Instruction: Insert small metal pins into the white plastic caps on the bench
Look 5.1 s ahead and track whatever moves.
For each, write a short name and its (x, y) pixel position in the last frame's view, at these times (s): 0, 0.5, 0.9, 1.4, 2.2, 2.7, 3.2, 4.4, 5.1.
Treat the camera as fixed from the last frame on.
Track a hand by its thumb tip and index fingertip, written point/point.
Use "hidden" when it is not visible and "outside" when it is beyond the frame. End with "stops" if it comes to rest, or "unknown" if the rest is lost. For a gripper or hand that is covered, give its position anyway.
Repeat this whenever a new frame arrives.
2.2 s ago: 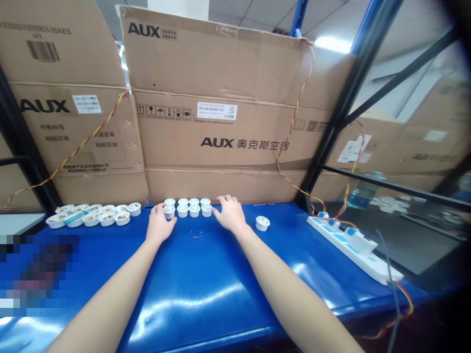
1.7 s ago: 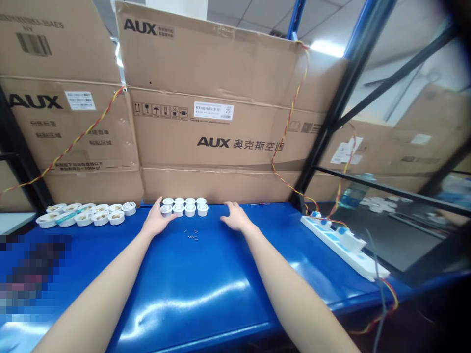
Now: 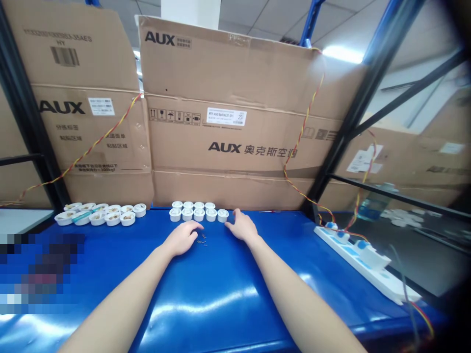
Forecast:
left hand: (195, 232)/(204, 229) (192, 233)/(196, 232) (192, 233)/(196, 232) (193, 234)/(196, 232) (193, 234)/(196, 232) (192, 233)/(196, 232) (191, 233)/(196, 232) (197, 237)/(197, 237) (204, 228)/(202, 226)
right hand: (226, 222)/(233, 214) (210, 231)/(212, 235) (210, 232)/(212, 234) (210, 233)/(213, 236) (210, 233)/(212, 234) (210, 233)/(212, 234) (210, 233)/(211, 234) (210, 234)/(211, 235) (204, 228)/(203, 228)

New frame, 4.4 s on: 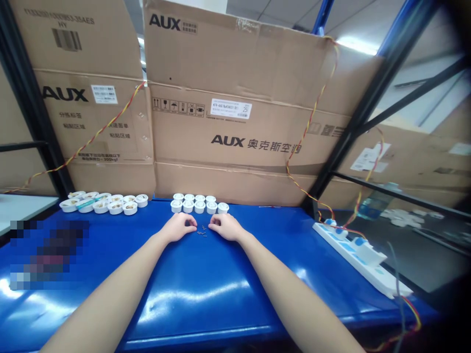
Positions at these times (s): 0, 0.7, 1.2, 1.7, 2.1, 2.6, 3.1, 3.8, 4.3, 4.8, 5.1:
white plastic cap: (223, 208) (223, 208) (223, 208) (223, 208) (223, 208) (223, 208) (223, 208) (223, 208) (223, 208) (225, 210) (204, 215)
white plastic cap: (176, 206) (176, 206) (176, 206) (175, 208) (192, 213) (200, 219) (199, 217) (203, 216) (244, 222) (250, 220) (250, 220)
left hand: (197, 228)/(197, 228) (205, 219)/(202, 217) (199, 214)/(198, 213) (179, 213)/(177, 206) (195, 220)/(197, 206) (200, 224)/(207, 212) (205, 226)/(205, 211) (205, 226)/(205, 208) (189, 216)/(191, 212) (191, 219)/(195, 216) (204, 224)/(207, 209)
right hand: (210, 226)/(211, 226) (204, 219)/(203, 220) (206, 218)/(203, 219) (210, 216)/(209, 217) (207, 217)/(205, 218) (206, 220)/(205, 220) (204, 216)/(202, 217) (201, 224)/(201, 209) (238, 219)/(245, 213) (222, 214)/(224, 208) (202, 220)/(205, 208)

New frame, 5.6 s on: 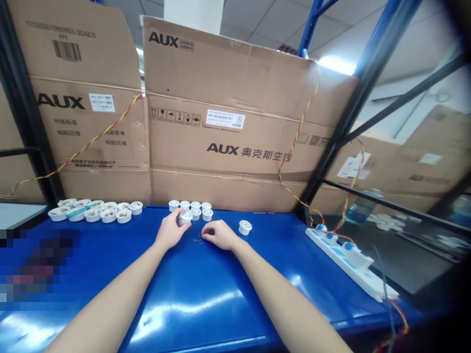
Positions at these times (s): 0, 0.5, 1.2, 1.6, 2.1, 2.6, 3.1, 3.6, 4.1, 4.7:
white plastic cap: (185, 217) (187, 217) (186, 225) (186, 224) (186, 224) (186, 223) (197, 226) (198, 225) (203, 224) (218, 225)
left hand: (189, 223)/(188, 212) (190, 224)/(189, 213) (189, 230)/(191, 217) (202, 229)/(203, 228) (201, 227)/(201, 225) (190, 229)/(192, 216) (196, 232)/(203, 220) (202, 233)/(205, 220) (200, 234)/(201, 214) (185, 224)/(181, 221)
right hand: (204, 236)/(202, 237) (206, 237)/(203, 239) (205, 230)/(205, 234) (202, 226)/(200, 231) (201, 223)/(202, 229) (203, 222)/(204, 226) (201, 224)/(201, 225) (201, 222)/(204, 222) (200, 228)/(201, 215) (228, 223)/(228, 218)

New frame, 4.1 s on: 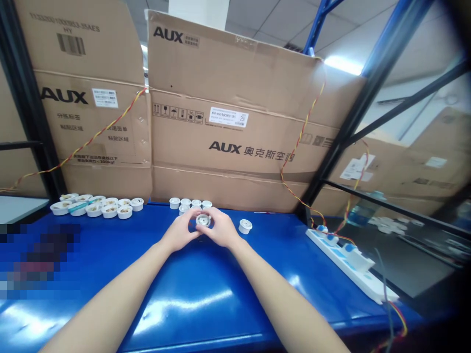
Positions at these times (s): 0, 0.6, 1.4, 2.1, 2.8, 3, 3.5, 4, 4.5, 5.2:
white plastic cap: (203, 221) (219, 223) (242, 226) stops
white plastic cap: (184, 209) (183, 216) (187, 219) (186, 219) hidden hidden hidden (187, 218) (195, 222) (199, 221)
left hand: (200, 230)/(202, 211) (186, 220)/(182, 218) (189, 224)/(186, 219) (190, 224)/(188, 217) (202, 225)/(203, 224) (201, 224)/(201, 224) (201, 222)/(199, 224) (190, 225)/(188, 215) (195, 227)/(199, 215) (200, 225)/(201, 214)
right hand: (200, 225)/(202, 212) (228, 220)/(228, 216) (200, 232)/(196, 232) (202, 232)/(200, 232) (202, 223)/(200, 227) (200, 223)/(200, 228) (200, 220)/(202, 226) (204, 219)/(205, 223) (200, 221)/(200, 222) (202, 217)/(204, 217)

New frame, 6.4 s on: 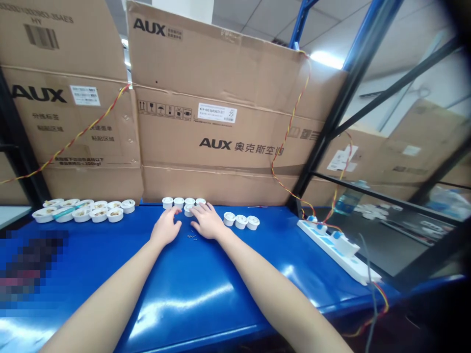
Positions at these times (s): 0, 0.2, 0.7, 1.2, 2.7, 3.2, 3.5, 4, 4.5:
white plastic cap: (189, 210) (189, 214) (184, 216) (184, 216) (191, 219) (192, 218) (194, 218) (211, 218) (225, 217)
white plastic cap: (201, 208) (201, 208) (201, 208) (201, 208) (201, 208) (201, 208) (201, 208) (201, 208) (182, 221)
left hand: (177, 220)/(182, 211) (181, 223)/(186, 208) (182, 222)/(182, 218) (183, 221)/(184, 214) (191, 224)/(195, 211) (194, 223)/(197, 212) (193, 225)/(196, 209) (185, 221)/(189, 210) (183, 224)/(190, 215)
right hand: (193, 222)/(189, 208) (193, 219)/(187, 211) (194, 230)/(189, 229) (193, 231)/(191, 231) (194, 217)/(193, 219) (194, 214)/(198, 214) (190, 224)/(193, 211) (211, 217)/(213, 204) (198, 230)/(194, 228)

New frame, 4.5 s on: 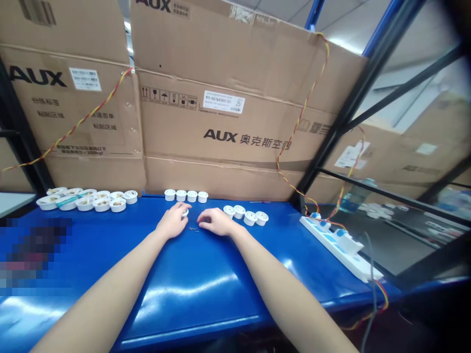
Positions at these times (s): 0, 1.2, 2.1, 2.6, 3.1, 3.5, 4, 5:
white plastic cap: (185, 213) hidden (185, 211) (191, 213) (193, 210) (213, 209) (227, 209) (227, 209)
white plastic cap: (202, 197) (202, 197) (202, 197) (202, 197) (202, 197) (202, 197) (202, 197) (181, 213)
left hand: (186, 216)/(193, 207) (195, 220)/(197, 220) (188, 216)/(190, 203) (192, 216)/(197, 207) (194, 216)/(196, 201) (191, 210)/(186, 194) (182, 213)/(186, 204) (183, 217)/(190, 210)
right hand: (200, 223)/(197, 221) (197, 217)/(197, 222) (199, 210)/(198, 212) (195, 212)/(196, 214) (191, 217)/(194, 203) (210, 211)/(213, 206) (207, 208)/(206, 192) (193, 227)/(191, 227)

